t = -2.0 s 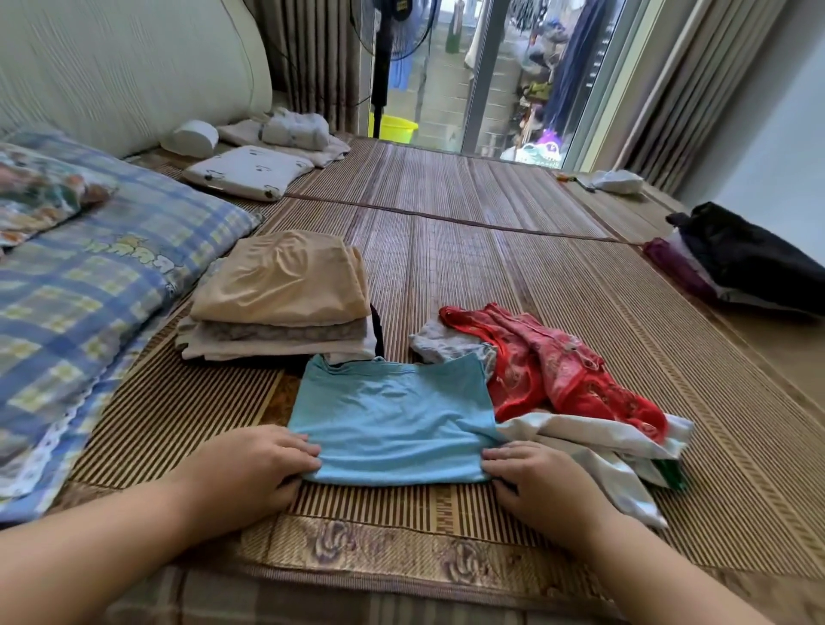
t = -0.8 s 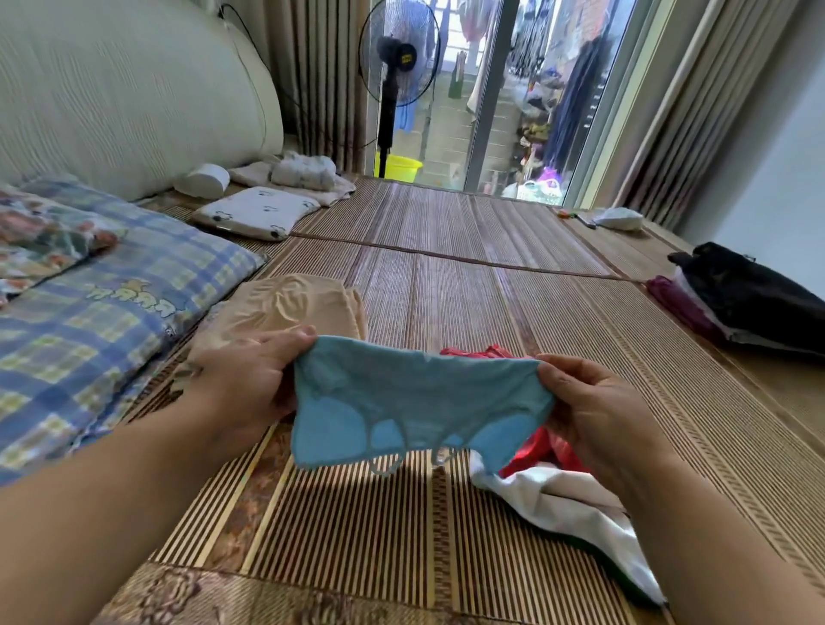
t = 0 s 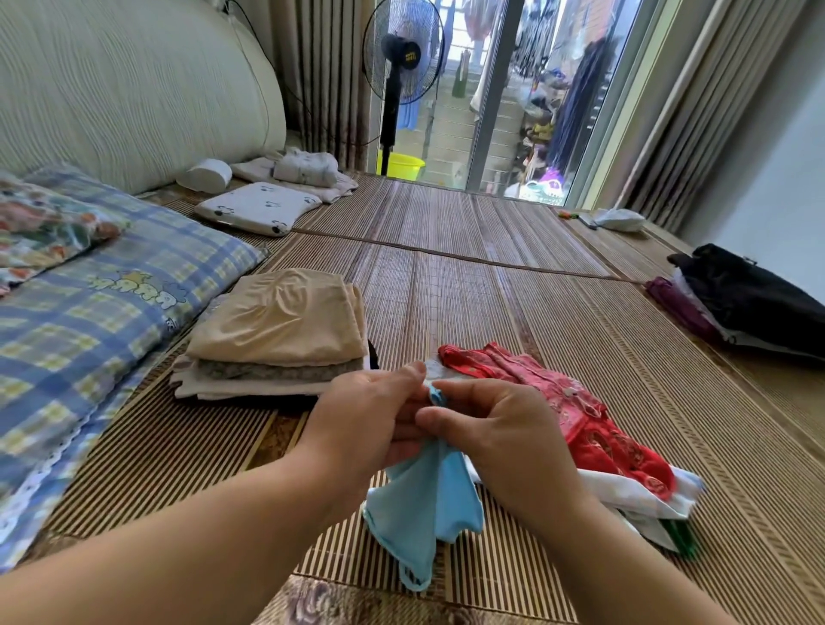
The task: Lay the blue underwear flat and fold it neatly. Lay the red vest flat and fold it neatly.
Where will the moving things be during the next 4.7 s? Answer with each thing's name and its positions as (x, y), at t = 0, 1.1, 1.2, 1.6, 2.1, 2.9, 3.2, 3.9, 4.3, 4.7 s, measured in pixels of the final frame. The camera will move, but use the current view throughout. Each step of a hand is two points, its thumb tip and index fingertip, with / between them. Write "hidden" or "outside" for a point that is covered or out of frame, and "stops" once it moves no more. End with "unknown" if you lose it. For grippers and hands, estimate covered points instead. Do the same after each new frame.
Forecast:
light blue underwear: (425, 503) (485, 473) (465, 488) (491, 453) (490, 466) (498, 463) (463, 453) (429, 407) (383, 357) (322, 305)
left hand: (429, 365)/(441, 395) (459, 421)/(467, 384) (456, 424)/(456, 404) (459, 437)/(476, 408) (459, 446)/(468, 429) (458, 466)/(467, 381) (415, 389)/(405, 391) (353, 429)/(383, 421) (269, 329)/(300, 305) (256, 296)/(257, 237)
right hand: (419, 413)/(411, 391) (491, 380)/(471, 368) (494, 381)/(471, 369) (507, 383)/(485, 364) (509, 385)/(488, 371) (502, 381)/(479, 371) (526, 380)/(506, 356) (438, 286)/(424, 299) (439, 280)/(414, 258) (375, 286)/(378, 245)

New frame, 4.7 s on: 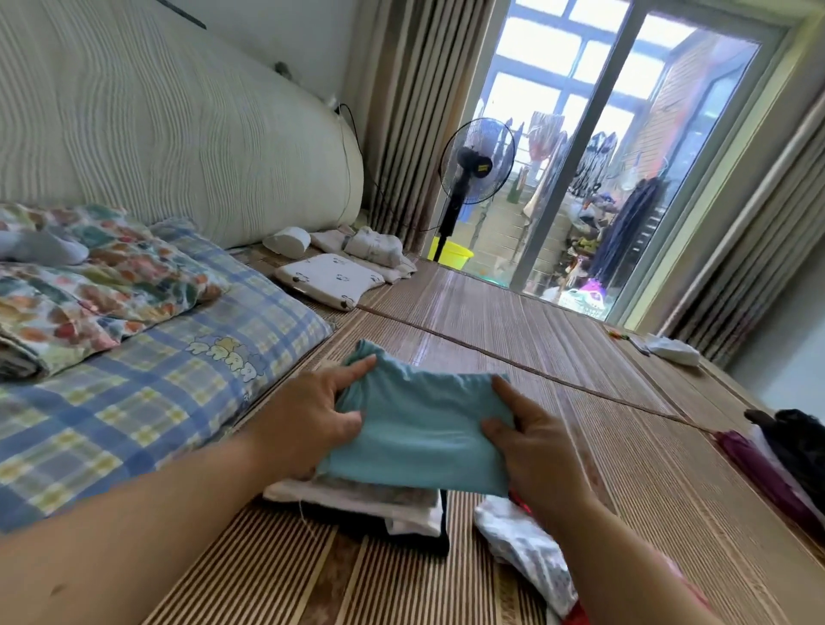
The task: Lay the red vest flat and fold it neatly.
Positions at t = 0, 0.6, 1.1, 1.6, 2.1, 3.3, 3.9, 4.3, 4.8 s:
light blue underwear: (419, 425) (371, 409) (353, 400) stops
red patterned vest: (580, 615) (580, 615) (580, 615) outside outside outside outside outside outside
left hand: (364, 409)/(378, 348) (346, 405)/(325, 365) outside/(615, 624) outside outside (721, 264)/(707, 250) (615, 280)/(632, 265) (522, 348)/(531, 366) (528, 408)/(512, 414)
right hand: (482, 420)/(489, 374) (409, 425)/(425, 401) outside/(628, 601) outside outside outside outside outside outside

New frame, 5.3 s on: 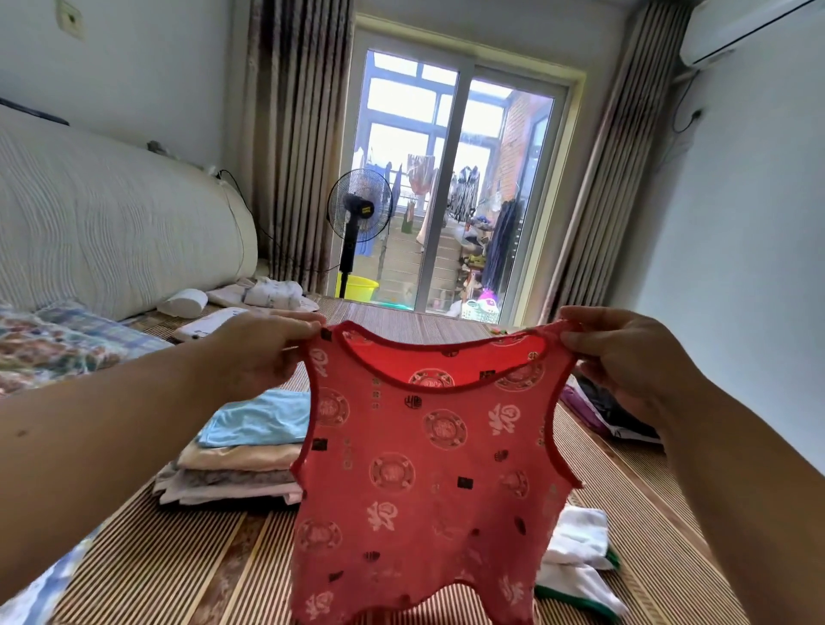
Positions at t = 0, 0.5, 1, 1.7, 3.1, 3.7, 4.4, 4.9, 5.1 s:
red patterned vest: (432, 470) (417, 449) (379, 482) (357, 558) (350, 582) (348, 608) (389, 587) (379, 569) (345, 463)
left hand: (318, 335)/(332, 326) (315, 285)/(309, 290) (296, 290)/(297, 293) (300, 478)/(300, 479) (231, 586)/(288, 580) (254, 581)/(282, 588) (350, 552)/(341, 550) (344, 539)/(357, 492) (303, 456)/(312, 411)
right hand: (555, 339)/(554, 313) (564, 303)/(570, 310) (527, 312)/(533, 314) (444, 472)/(450, 476) outside outside (430, 567)/(439, 576) (410, 576)/(412, 525) (380, 472)/(379, 425)

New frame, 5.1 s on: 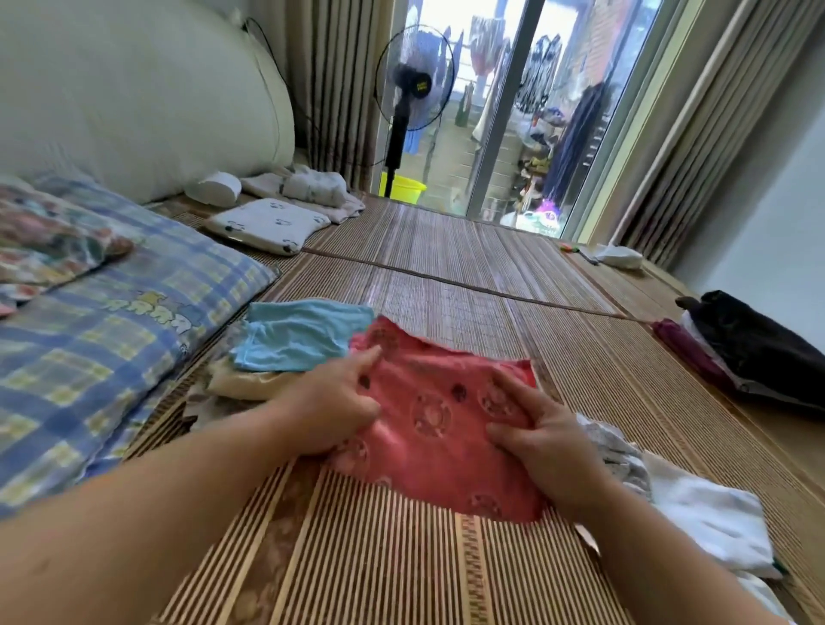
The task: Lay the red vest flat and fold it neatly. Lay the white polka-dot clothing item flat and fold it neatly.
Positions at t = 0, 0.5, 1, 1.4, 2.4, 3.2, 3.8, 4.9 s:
red patterned vest: (436, 419) (317, 339) stops
white polka-dot shirt: (616, 457) (616, 457) (616, 457) (616, 457) (590, 518) (496, 580) (498, 576) (591, 458)
left hand: (376, 403)/(384, 338) (293, 332)/(261, 313) (422, 398)/(419, 339) (604, 553)/(607, 480) (527, 462)/(524, 413) (424, 526)/(429, 492) (414, 443)/(435, 455) (460, 163)/(378, 191)
right hand: (483, 435)/(484, 369) (332, 327)/(358, 302) (420, 389)/(448, 334) (661, 538)/(672, 480) (672, 419)/(663, 435) (534, 502)/(546, 516) (573, 526)/(546, 515) outside

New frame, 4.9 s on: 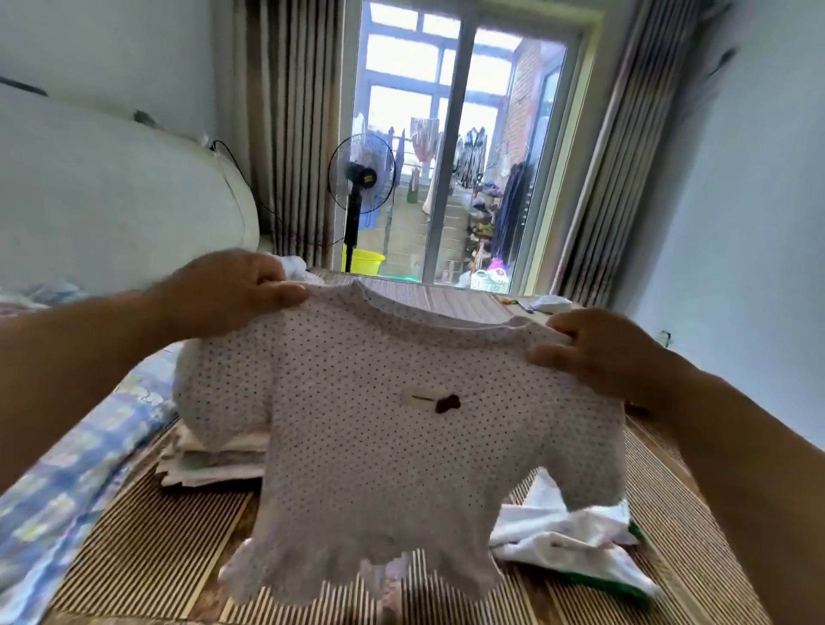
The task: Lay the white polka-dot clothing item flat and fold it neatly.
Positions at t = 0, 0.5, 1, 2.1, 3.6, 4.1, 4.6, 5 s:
white polka-dot shirt: (393, 432) (408, 473) (402, 539) (403, 552) (443, 445) (457, 386) (435, 492) (438, 516)
left hand: (314, 285)/(274, 301) (291, 323)/(277, 349) (355, 433)/(341, 439) (377, 467)/(379, 455) (417, 346)/(416, 344) (420, 250)/(425, 249) (407, 398)/(399, 394) (374, 498)/(377, 493)
right hand: (518, 352)/(542, 362) (547, 344)/(555, 368) (449, 442)/(465, 449) (456, 466)/(448, 462) (510, 365)/(506, 364) (561, 268)/(555, 267) (481, 396)/(482, 399) (498, 523)/(494, 513)

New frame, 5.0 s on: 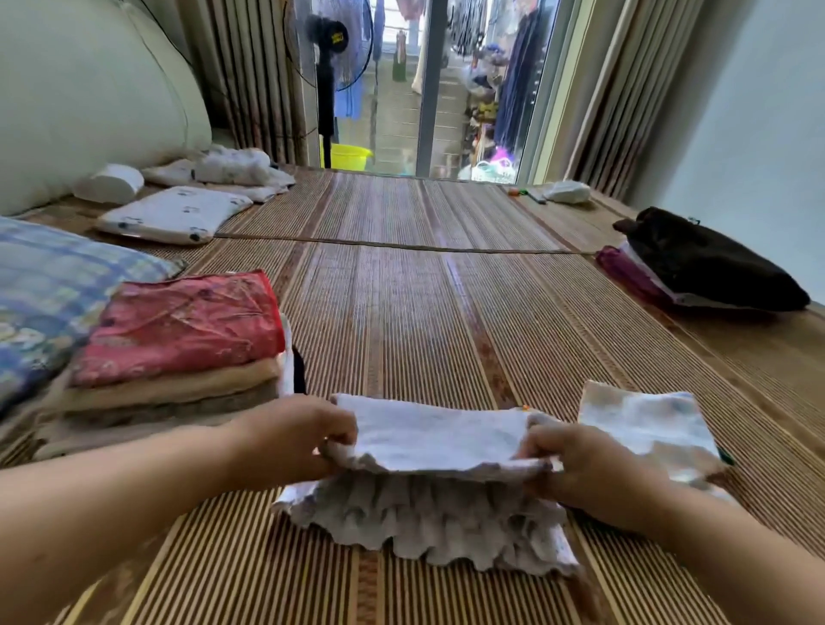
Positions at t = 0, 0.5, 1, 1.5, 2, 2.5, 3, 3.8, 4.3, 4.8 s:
white polka-dot shirt: (436, 470) (429, 475) (412, 522) (419, 501) (406, 529) (406, 509) (381, 506) (388, 523) (334, 418) (230, 287)
left hand: (342, 460)/(346, 452) (387, 514)/(390, 443) (289, 624)/(360, 585) (309, 575)/(322, 583) (327, 428)/(327, 417) (359, 505)/(328, 445) (343, 581)/(363, 453) (332, 527)/(367, 438) (246, 436)/(293, 340) (158, 297)/(141, 213)
right hand: (520, 483)/(516, 475) (407, 492)/(441, 448) (426, 565)/(421, 545) (438, 604)/outside (486, 441)/(491, 440) (435, 502)/(474, 466) (362, 567)/(376, 478) (403, 520)/(443, 455) (378, 405)/(361, 389) (298, 282)/(309, 231)

